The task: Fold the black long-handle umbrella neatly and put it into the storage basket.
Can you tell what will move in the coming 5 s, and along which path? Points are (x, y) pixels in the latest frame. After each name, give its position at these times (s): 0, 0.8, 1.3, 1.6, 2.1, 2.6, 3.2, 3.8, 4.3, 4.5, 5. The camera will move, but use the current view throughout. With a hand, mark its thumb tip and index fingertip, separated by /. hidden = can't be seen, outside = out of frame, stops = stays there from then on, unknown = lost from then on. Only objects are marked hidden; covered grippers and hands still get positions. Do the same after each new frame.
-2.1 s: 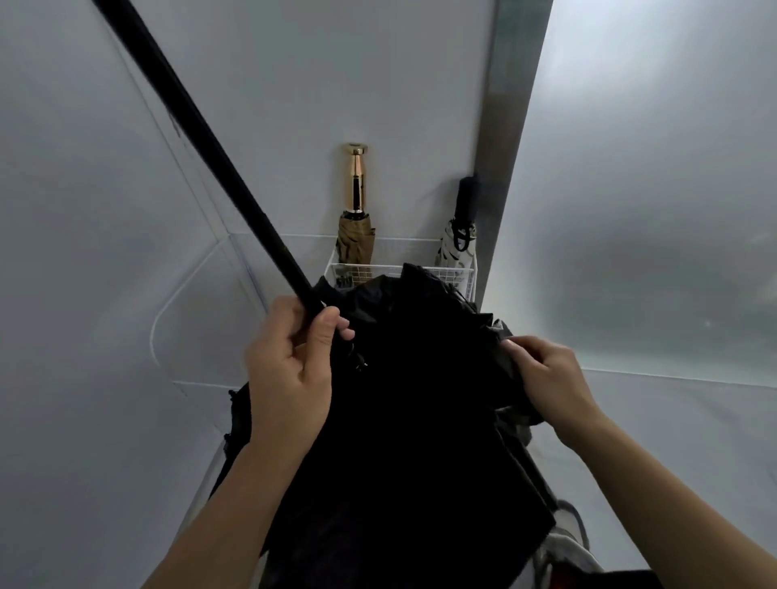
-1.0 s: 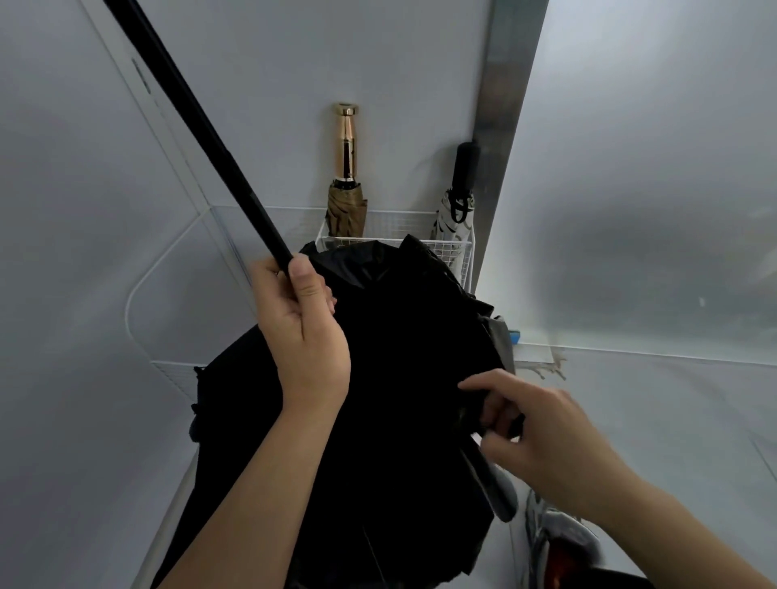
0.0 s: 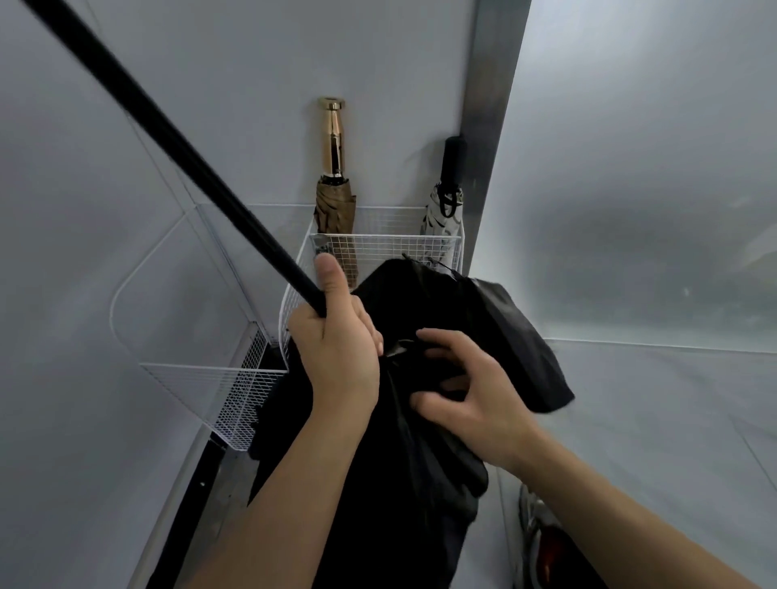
black long-handle umbrella: (395, 383) (404, 394) (368, 386) (359, 386) (373, 386) (365, 386) (354, 383) (375, 386) (378, 383) (376, 388) (376, 393)
left hand: (326, 252)/(360, 337) (390, 265)/(399, 348) (309, 258)/(344, 342) (284, 256)/(333, 329) (307, 259)/(351, 333) (280, 263)/(335, 330) (261, 262)/(309, 321) (294, 262)/(353, 332) (321, 258)/(367, 329) (317, 259)/(354, 329) (295, 272)/(343, 332)
right hand: (409, 399)/(413, 334) (429, 407)/(414, 357) (479, 355)/(471, 350) (470, 456)/(472, 429) (422, 404)/(421, 401) (422, 401)/(397, 394) (462, 402)/(484, 395) (431, 394)/(440, 402) (399, 399)/(409, 402) (400, 402)/(393, 388) (388, 382)/(392, 347)

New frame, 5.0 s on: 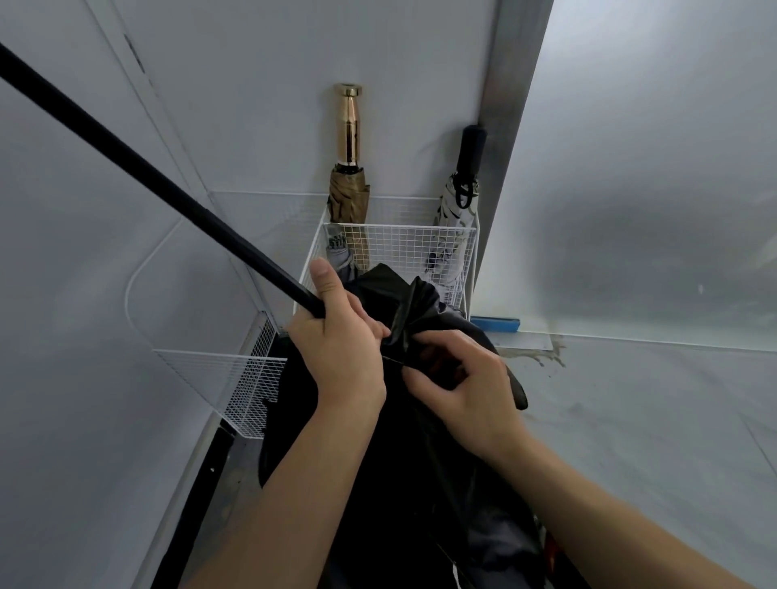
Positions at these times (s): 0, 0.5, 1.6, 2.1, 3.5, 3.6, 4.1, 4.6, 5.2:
black long-handle umbrella: (395, 383) (388, 377) (391, 390) (394, 392) (409, 399) (405, 391) (384, 385) (427, 394) (433, 392)
left hand: (316, 259)/(364, 321) (296, 251)/(347, 318) (363, 249)/(386, 326) (344, 254)/(374, 324) (354, 247)/(400, 329) (338, 246)/(389, 323) (279, 251)/(323, 298) (362, 254)/(405, 315) (356, 254)/(411, 325)
right hand: (406, 372)/(409, 338) (389, 425)/(413, 327) (408, 422)/(413, 389) (402, 388)/(406, 348) (410, 384)/(424, 381) (417, 380)/(425, 372) (443, 459)/(440, 427) (433, 380)/(437, 382) (405, 407)/(438, 339)

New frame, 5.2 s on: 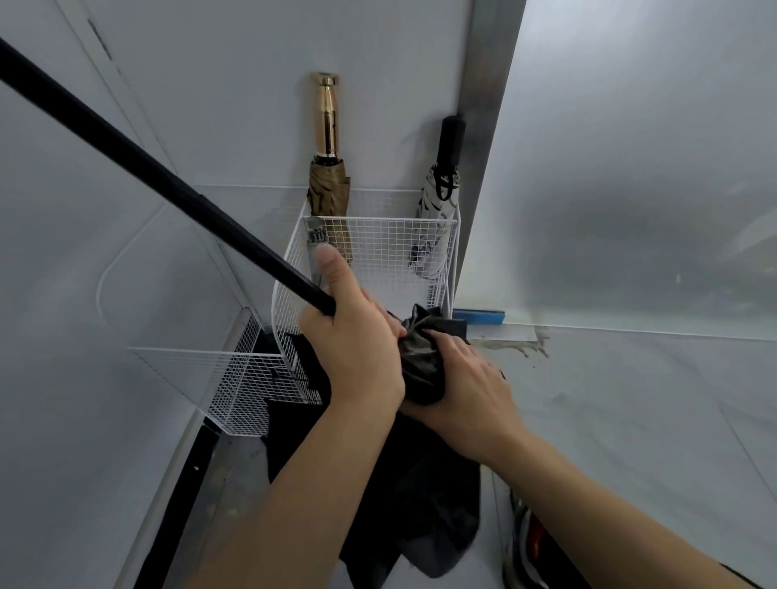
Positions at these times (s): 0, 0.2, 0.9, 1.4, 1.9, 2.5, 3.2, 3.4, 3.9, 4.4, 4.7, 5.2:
black long-handle umbrella: (409, 383) (401, 378) (385, 394) (345, 383) (387, 385) (351, 380) (338, 376) (339, 376) (367, 384) (392, 389) (388, 384) (394, 382)
left hand: (327, 244)/(383, 316) (383, 241)/(404, 306) (354, 247)/(382, 329) (261, 244)/(315, 312) (325, 250)/(389, 320) (271, 243)/(309, 305) (242, 248)/(291, 300) (241, 247)/(289, 299) (295, 253)/(339, 311) (345, 256)/(392, 324) (322, 252)/(368, 319) (410, 282)/(427, 323)
right hand: (383, 399)/(417, 331) (420, 399)/(429, 379) (427, 396)/(414, 338) (460, 330)/(454, 347) (394, 361)/(388, 355) (460, 347)/(452, 337) (424, 397)/(421, 347) (460, 359)/(452, 362) (400, 373)/(415, 368) (385, 375)/(423, 360) (395, 389)/(420, 305) (419, 397)/(415, 380)

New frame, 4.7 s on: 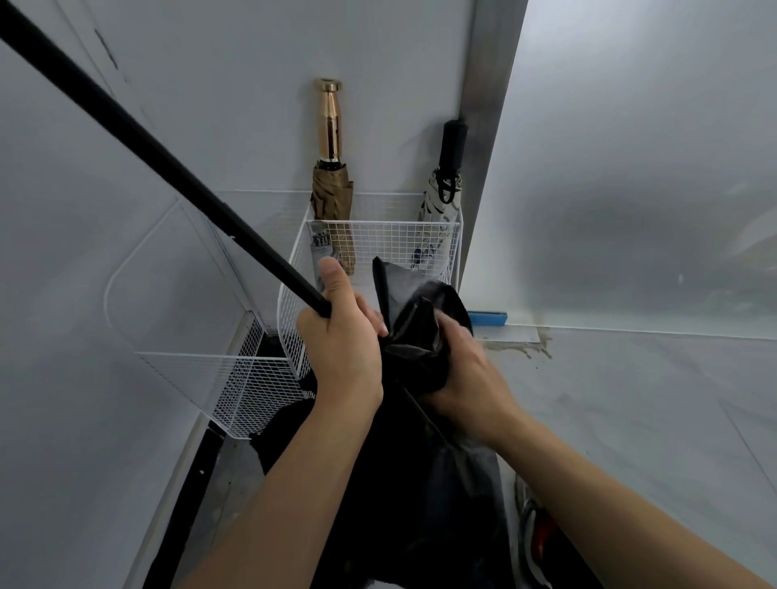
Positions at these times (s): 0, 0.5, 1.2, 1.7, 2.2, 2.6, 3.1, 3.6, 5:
black long-handle umbrella: (395, 386) (400, 385) (377, 396) (360, 387) (384, 386) (382, 386) (352, 388) (350, 379) (379, 378)
left hand: (329, 257)/(375, 323) (416, 286)/(433, 326) (366, 266)/(374, 328) (305, 251)/(337, 317) (354, 258)/(382, 316) (355, 254)/(389, 310) (303, 252)/(332, 305) (280, 252)/(320, 300) (336, 251)/(366, 311)
right hand: (400, 391)/(424, 308) (424, 399)/(420, 382) (425, 389)/(425, 368) (490, 299)/(500, 343) (410, 360)/(407, 369) (400, 362)/(407, 374) (486, 340)/(476, 334) (440, 363)/(432, 361) (414, 348)/(435, 328)

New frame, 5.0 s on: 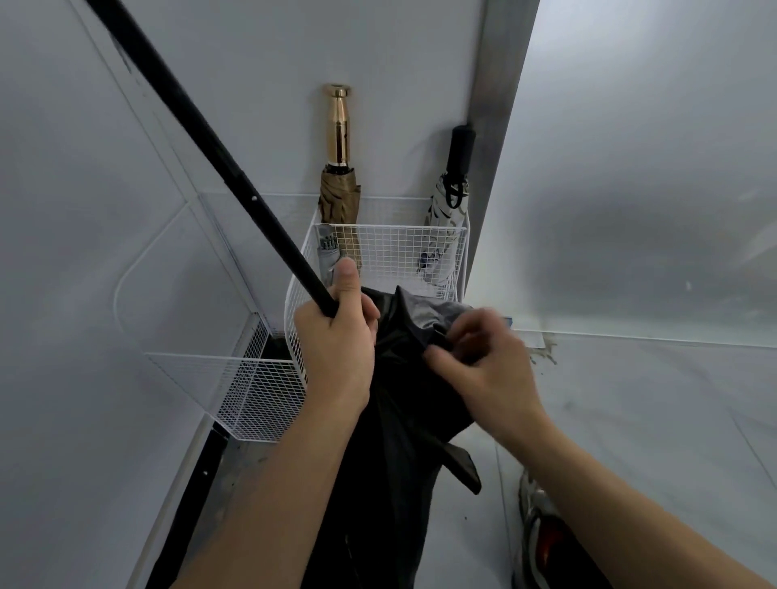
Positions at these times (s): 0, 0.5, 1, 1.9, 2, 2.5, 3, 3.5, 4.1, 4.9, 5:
black long-handle umbrella: (386, 383) (375, 387) (402, 384) (351, 386) (347, 382) (354, 382) (328, 378) (364, 383) (382, 394) (385, 391) (388, 391)
left hand: (346, 256)/(375, 316) (329, 258)/(354, 315) (413, 264)/(430, 313) (292, 253)/(327, 300) (273, 252)/(314, 296) (296, 252)/(334, 301) (234, 252)/(285, 291) (305, 258)/(341, 304) (368, 265)/(382, 318) (356, 259)/(386, 309) (358, 260)/(392, 305)
right hand: (421, 353)/(443, 333) (452, 329)/(465, 316) (427, 427)/(431, 412) (445, 343)/(452, 370) (428, 384)/(429, 377) (450, 346)/(451, 343) (450, 391)/(484, 415) (467, 323)/(456, 329) (445, 347)/(448, 352) (424, 379)/(417, 358) (413, 378)/(413, 368)

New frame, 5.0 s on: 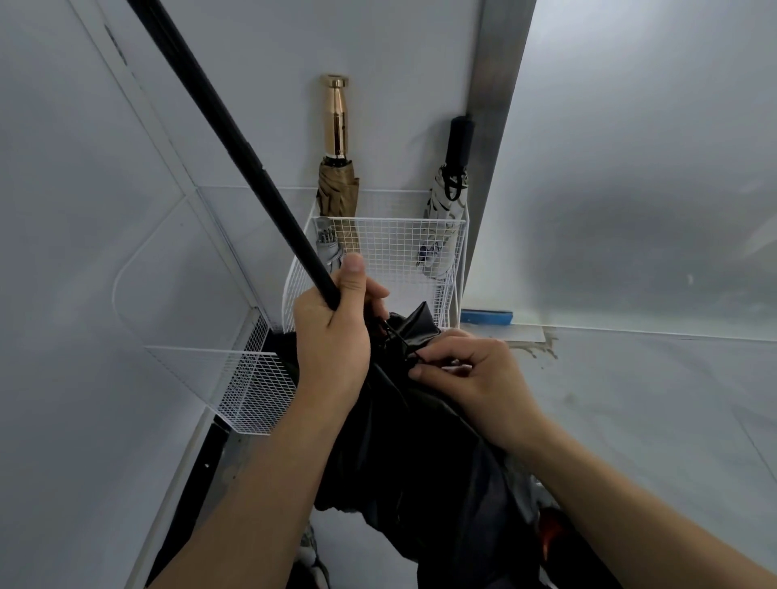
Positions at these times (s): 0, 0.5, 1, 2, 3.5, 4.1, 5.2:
black long-handle umbrella: (384, 383) (371, 382) (384, 387) (347, 380) (382, 376) (393, 372) (387, 372)
left hand: (353, 251)/(388, 297) (328, 247)/(365, 290) (362, 258)/(386, 308) (279, 247)/(316, 290) (318, 257)/(351, 293) (395, 270)/(394, 259) (361, 280)/(373, 274)
right hand: (410, 370)/(409, 359) (410, 357)/(405, 350) (431, 334)/(435, 336) (440, 409)/(437, 379) (410, 446)/(406, 366) (449, 451)/(419, 426) (426, 376)/(429, 366)

